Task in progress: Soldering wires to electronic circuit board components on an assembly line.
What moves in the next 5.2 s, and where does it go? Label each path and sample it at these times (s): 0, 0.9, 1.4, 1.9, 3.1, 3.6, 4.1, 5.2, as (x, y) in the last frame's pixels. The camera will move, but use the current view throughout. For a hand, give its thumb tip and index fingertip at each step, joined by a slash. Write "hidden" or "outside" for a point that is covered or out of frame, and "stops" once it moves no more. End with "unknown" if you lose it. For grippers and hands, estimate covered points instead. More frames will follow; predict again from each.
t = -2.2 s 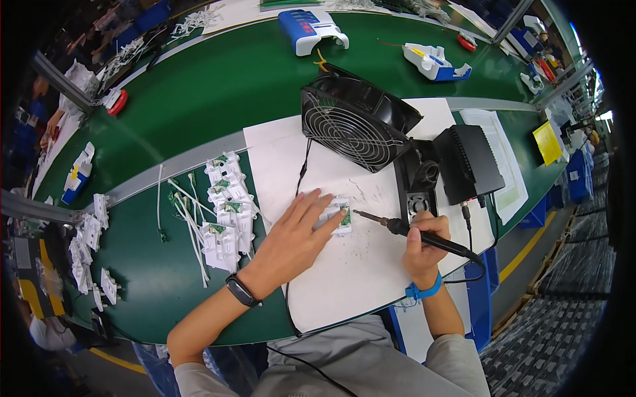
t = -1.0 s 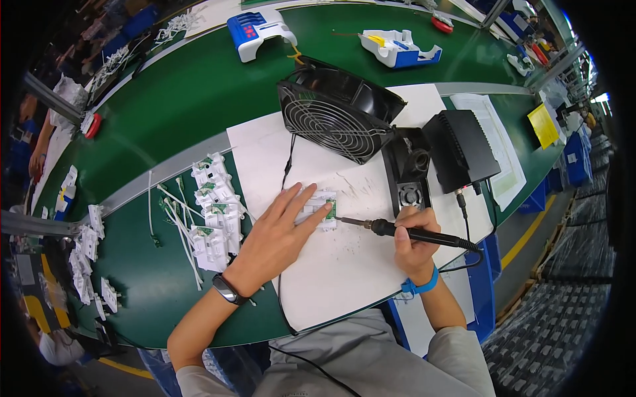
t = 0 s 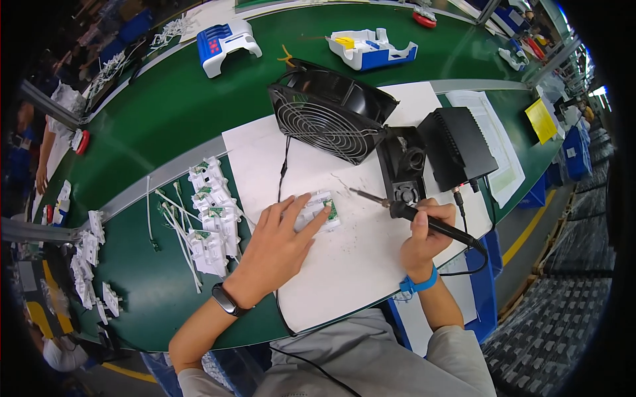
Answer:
black soldering iron: (411, 213) (392, 221) (389, 222) (403, 226) (408, 230) (458, 188) (429, 162) (421, 152)
white plastic housing with green circuit board: (320, 212) (333, 210) (332, 211) (334, 209) (335, 209) (335, 210) (336, 208) (208, 276)
left hand: (311, 241)/(323, 210) (336, 243)/(332, 219) (336, 243)/(332, 219) (336, 243)/(331, 218) (337, 243)/(331, 217) (337, 245)/(330, 218) (341, 242)/(334, 215) (138, 294)/(106, 285)
right hand: (413, 210)/(422, 211) (383, 218)/(397, 217) (381, 222)/(396, 220) (398, 225)/(413, 221) (407, 224)/(420, 227) (465, 185)/(466, 193) (417, 169)/(428, 150) (196, 310)/(185, 299)

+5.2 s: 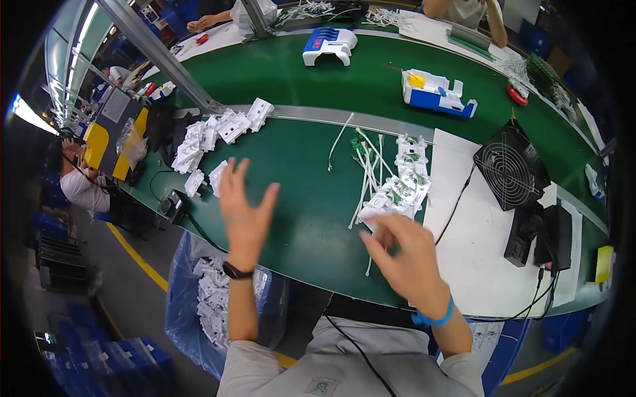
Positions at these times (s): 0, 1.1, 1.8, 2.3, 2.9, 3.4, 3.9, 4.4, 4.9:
white plastic housing: (218, 179) (279, 171) (345, 182) (343, 183) (346, 177) (367, 196) (385, 175) (468, 217) (492, 227)
white wire with small green circuit board: (337, 142) (303, 122) (349, 156) (364, 162) (362, 158) (375, 175) (385, 157) (475, 210) (496, 227)
left hand: (276, 192)/(249, 163) (248, 146)/(289, 136) (317, 138)/(354, 149) (344, 151)/(353, 167) (340, 152)/(340, 153) (355, 174)/(357, 169) (372, 154)/(368, 156) (466, 212)/(456, 190) (484, 232)/(485, 213)
right hand: (366, 236)/(368, 221) (319, 133)/(304, 117) (360, 164)/(352, 150) (364, 166)/(363, 155) (377, 171)/(372, 157) (383, 180)/(378, 169) (400, 186)/(392, 166) (505, 246)/(507, 254) (536, 230)/(540, 230)

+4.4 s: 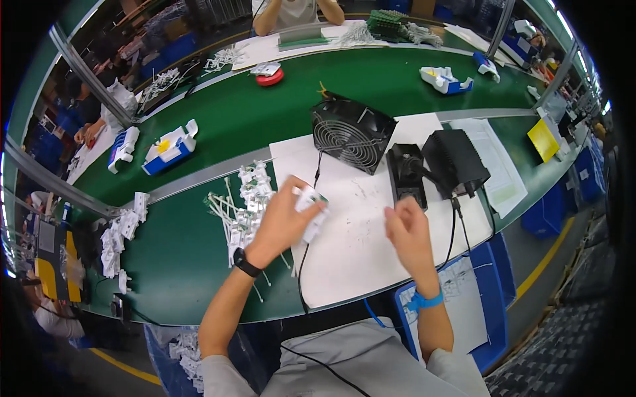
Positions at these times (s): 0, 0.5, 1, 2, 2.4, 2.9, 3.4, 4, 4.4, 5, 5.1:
black soldering iron: (422, 171) (428, 177) (432, 173) (406, 210) (405, 210) (398, 213) (401, 214) (398, 214) (396, 215) (412, 204) (407, 203)
white plastic housing: (311, 210) (356, 201) (354, 199) (343, 200) (339, 198) (339, 198) (339, 198) (339, 198) (339, 198) (350, 190) (349, 191)
white wire with small green circuit board: (318, 199) (363, 198) (360, 190) (349, 199) (347, 197) (347, 197) (347, 197) (347, 197) (347, 197) (355, 184) (354, 182)
left hand: (321, 204)/(304, 190) (363, 207)/(356, 190) (359, 198)/(356, 182) (341, 229)/(350, 209) (341, 229)/(350, 209) (341, 229)/(350, 209) (334, 226)/(344, 208) (333, 226)/(345, 207) (332, 225)/(344, 207) (343, 228)/(349, 201) (349, 229)/(349, 205)
right hand: (381, 211)/(390, 215) (418, 173)/(423, 171) (425, 170)/(431, 170) (403, 206)/(410, 211) (403, 206)/(410, 212) (396, 212)/(407, 215) (399, 211)/(408, 214) (394, 212)/(404, 216) (392, 214)/(403, 217) (409, 203)/(418, 205) (404, 205)/(415, 206)

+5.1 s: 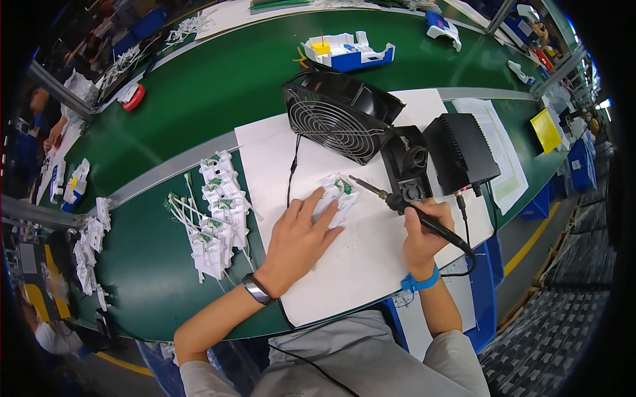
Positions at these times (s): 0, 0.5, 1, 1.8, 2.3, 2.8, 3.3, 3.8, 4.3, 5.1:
black soldering iron: (408, 208) (393, 213) (390, 214) (408, 218) (405, 221) (405, 222) (465, 194) (433, 163) stops
white plastic housing: (336, 198) (335, 201) (333, 201) (333, 200) (333, 200) (334, 201) (335, 200) (329, 206) (217, 251) (205, 259)
white wire with small green circuit board: (343, 186) (343, 186) (342, 186) (342, 186) (341, 187) (342, 188) (340, 188) (335, 191) (221, 233) hidden
left hand: (335, 232)/(335, 204) (339, 231)/(338, 205) (340, 232)/(336, 206) (341, 231)/(337, 206) (339, 232)/(338, 206) (339, 231)/(337, 206) (341, 232)/(337, 206) (341, 232)/(337, 206) (265, 262)/(246, 217) (239, 252)/(185, 224)
right hand: (403, 206)/(415, 208) (387, 209)/(400, 214) (382, 209)/(396, 214) (406, 208)/(416, 217) (400, 212)/(412, 221) (398, 214)/(412, 222) (472, 184)/(472, 201) (419, 163)/(432, 156) (365, 227)/(373, 231) (210, 196)/(234, 164)

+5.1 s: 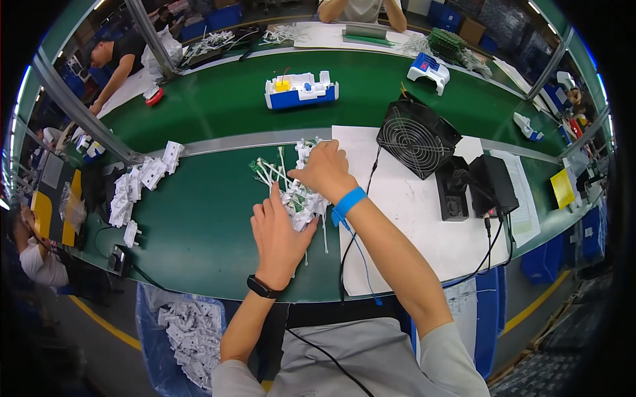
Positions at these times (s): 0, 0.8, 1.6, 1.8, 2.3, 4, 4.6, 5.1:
bunch of white housings with wired boards: (309, 159) (303, 148) (322, 142) (319, 147) (330, 143) (506, 189) (463, 343) (409, 347)
bunch of white housings with wired boards: (302, 203) (308, 198) (321, 196) (326, 197) (329, 196) (252, 200) (255, 190) (256, 191)
left hand: (310, 221)/(275, 182) (316, 217)/(289, 191) (324, 218)/(305, 189) (331, 217)/(311, 188) (334, 218)/(314, 191) (288, 210)/(258, 189) (290, 203)/(267, 183) (295, 209)/(273, 183)
right hand: (294, 172)/(320, 153) (295, 161)/(316, 142) (313, 156)/(335, 139) (310, 160)/(332, 146) (320, 156)/(342, 135) (495, 235)/(511, 145) (459, 340)/(472, 329) (401, 352)/(413, 332)

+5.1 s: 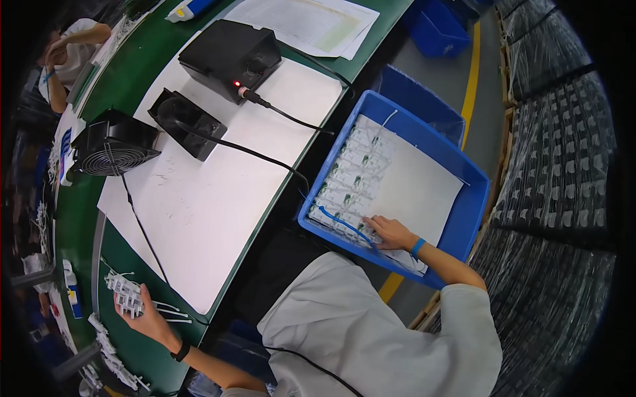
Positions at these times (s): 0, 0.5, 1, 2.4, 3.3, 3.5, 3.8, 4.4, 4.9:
bunch of white housings with wired boards: (378, 234) (382, 233) (386, 205) (406, 226) (383, 196) (374, 207) stops
bunch of white housings with wired boards: (126, 295) (130, 294) (130, 293) (131, 296) (131, 296) (125, 342) (341, 269) (403, 223) (398, 224)
left hand: (139, 286)/(117, 288) (142, 286)/(121, 287) (144, 286)/(121, 285) (146, 289)/(121, 289) (145, 291)/(119, 293) (141, 327)/(112, 330) (367, 294)/(322, 245) (413, 235)/(389, 225) (407, 256)/(392, 240)
right hand: (377, 244)/(366, 219) (380, 239)/(376, 213) (384, 212)/(386, 189) (396, 224)/(417, 219) (386, 203)/(387, 186) (394, 193)/(398, 178) (415, 230)/(404, 205) (417, 218)/(414, 219) (399, 228)/(407, 208)

